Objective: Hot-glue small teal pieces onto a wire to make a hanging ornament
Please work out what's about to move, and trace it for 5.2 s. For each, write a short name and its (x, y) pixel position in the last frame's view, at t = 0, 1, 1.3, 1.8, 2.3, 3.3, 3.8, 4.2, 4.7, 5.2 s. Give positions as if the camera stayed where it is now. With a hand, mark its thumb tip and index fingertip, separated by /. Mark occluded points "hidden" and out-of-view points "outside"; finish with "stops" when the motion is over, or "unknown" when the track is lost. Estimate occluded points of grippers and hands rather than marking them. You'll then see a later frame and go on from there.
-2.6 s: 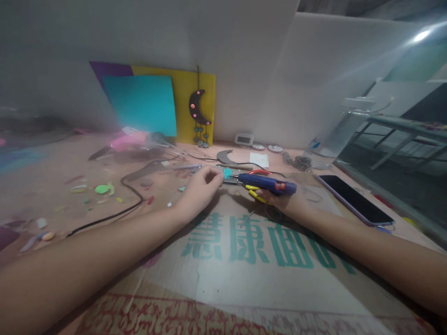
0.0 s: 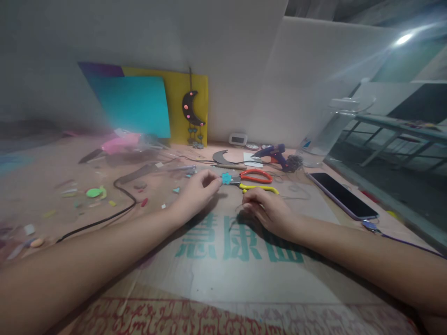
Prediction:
small teal star piece: (226, 179) (230, 188) (230, 187) (231, 187) (231, 186) (236, 191) (237, 187) (235, 190) (234, 191) (239, 199)
thin brown wire: (239, 214) (244, 200) (242, 204) (241, 200) (236, 198) (238, 198) (239, 197) (240, 196) (241, 195) (240, 189)
left hand: (221, 180)/(219, 184) (226, 189)/(224, 193) (226, 187)/(224, 191) (226, 188)/(224, 191) (226, 187)/(224, 191) (229, 192)/(227, 195) (235, 191)/(233, 198) (233, 195)/(229, 203) (231, 195)/(226, 204) (237, 201)/(230, 211)
right hand: (245, 201)/(242, 205) (245, 194)/(240, 196) (243, 208)/(236, 185) (247, 200)/(237, 193) (243, 196)/(242, 199) (241, 194)/(240, 194) (238, 191)/(241, 197) (237, 194)/(240, 197) (246, 188)/(244, 190) (246, 185)/(244, 176)

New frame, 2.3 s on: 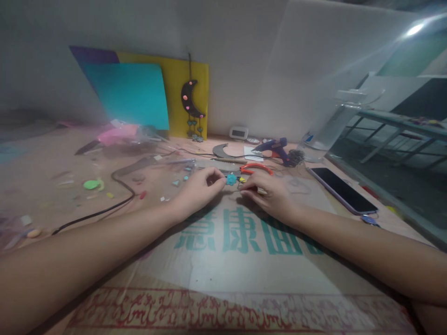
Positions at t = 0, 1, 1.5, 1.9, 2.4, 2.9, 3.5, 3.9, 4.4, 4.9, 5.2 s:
small teal star piece: (231, 180) (236, 184) (237, 180) (235, 184) (234, 185) (239, 192) (235, 184) (236, 183) (236, 186) (235, 194) (235, 195)
thin brown wire: (236, 191) (238, 191) (239, 190) (240, 189) (241, 187) (241, 181) hidden hidden hidden (238, 184) (238, 185)
left hand: (226, 180)/(224, 184) (229, 185)/(227, 188) (235, 185)/(232, 191) (233, 188)/(229, 196) (231, 188)/(226, 197) (237, 195)/(230, 204) (234, 189)/(229, 198) (234, 187)/(233, 196) (228, 174)/(230, 174) (228, 175)/(224, 179) (222, 172)/(222, 182)
right hand: (244, 189)/(242, 193) (241, 187)/(240, 188) (238, 185)/(241, 190) (237, 187)/(240, 191) (246, 182)/(244, 184) (246, 178)/(244, 169) (238, 186)/(239, 191) (239, 185)/(241, 192) (240, 186)/(242, 192) (238, 193)/(241, 197) (238, 194)/(241, 198)

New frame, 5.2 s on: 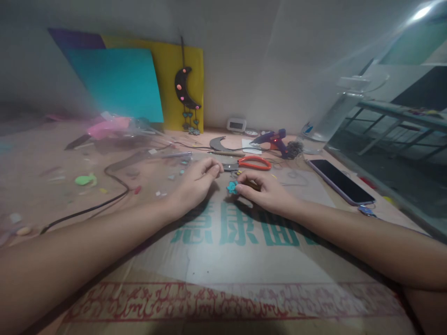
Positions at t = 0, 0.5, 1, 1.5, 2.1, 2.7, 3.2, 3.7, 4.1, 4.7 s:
small teal star piece: (232, 188) (231, 192) (235, 183) (238, 178) (236, 179) (235, 180) stops
thin brown wire: (235, 178) (233, 180) (231, 177) hidden hidden hidden hidden hidden hidden (232, 193)
left hand: (219, 165)/(219, 175) (226, 185)/(239, 176) (226, 177)/(228, 176) (232, 181)/(229, 183) (233, 178)/(230, 188) (231, 183)/(229, 195) (233, 182)/(226, 196) (234, 186)/(230, 196) (232, 188)/(229, 198) (234, 184)/(225, 197)
right hand: (235, 188)/(238, 191) (234, 192)/(237, 196) (239, 183)/(243, 188) (242, 179)/(245, 184) (241, 180)/(243, 184) (240, 182)/(244, 186) (239, 184)/(242, 187) (240, 183)/(243, 187) (240, 184)/(243, 188) (241, 181)/(239, 186)

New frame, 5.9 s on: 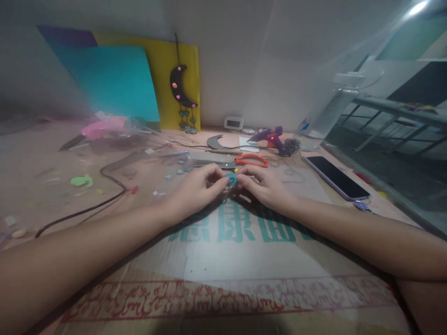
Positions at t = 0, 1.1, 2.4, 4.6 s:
small teal star piece: (232, 180) (232, 180) (226, 167) (217, 157)
thin brown wire: (230, 190) (230, 191) (222, 181) (215, 172)
left hand: (230, 180)/(224, 186) (231, 179)/(228, 186) (222, 167)/(220, 176) (211, 157)/(211, 167)
right hand: (237, 176)/(237, 185) (235, 179)/(236, 185) (260, 170)/(260, 179) unknown

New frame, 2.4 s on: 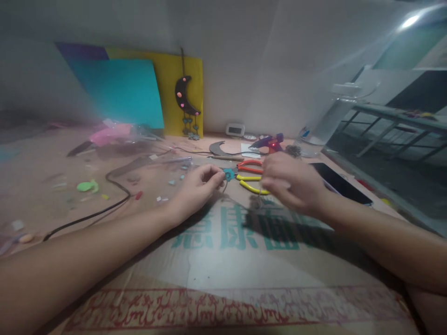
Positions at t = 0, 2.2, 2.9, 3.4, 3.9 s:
dark blue hot glue gun: (270, 142) hidden (260, 177) stops
small teal star piece: (228, 174) (219, 164) stops
thin brown wire: (225, 187) (218, 178) stops
left hand: (225, 173)/(222, 182) (214, 164)/(214, 174) stops

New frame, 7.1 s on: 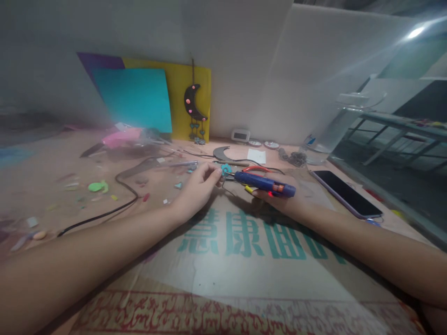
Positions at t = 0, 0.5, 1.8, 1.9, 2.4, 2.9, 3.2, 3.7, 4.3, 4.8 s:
dark blue hot glue gun: (265, 183) (267, 183) (278, 151) stops
small teal star piece: (226, 170) (226, 170) (228, 171) (228, 171) (236, 176) (234, 178) (236, 182) (237, 187) (236, 185) (239, 190)
thin brown wire: (222, 184) (222, 183) (225, 186) (224, 186) (232, 187) (237, 183) (239, 185) (239, 188) stops
left hand: (221, 169)/(221, 179) (221, 169)/(220, 178) (223, 171)/(221, 180) (223, 171)/(221, 180) (230, 176)/(226, 182) (228, 177)/(225, 184) (234, 181)/(228, 189) (235, 184)/(230, 192) (234, 185)/(228, 194) (237, 189)/(232, 197)
right hand: (253, 189)/(252, 184) (254, 189)/(252, 181) (289, 145)/(299, 134) (301, 137)/(317, 123) (231, 207)/(222, 183) (243, 183)/(244, 186) (241, 186)/(240, 184) (240, 189)/(243, 193) (241, 189)/(247, 189) (245, 185)/(247, 187)

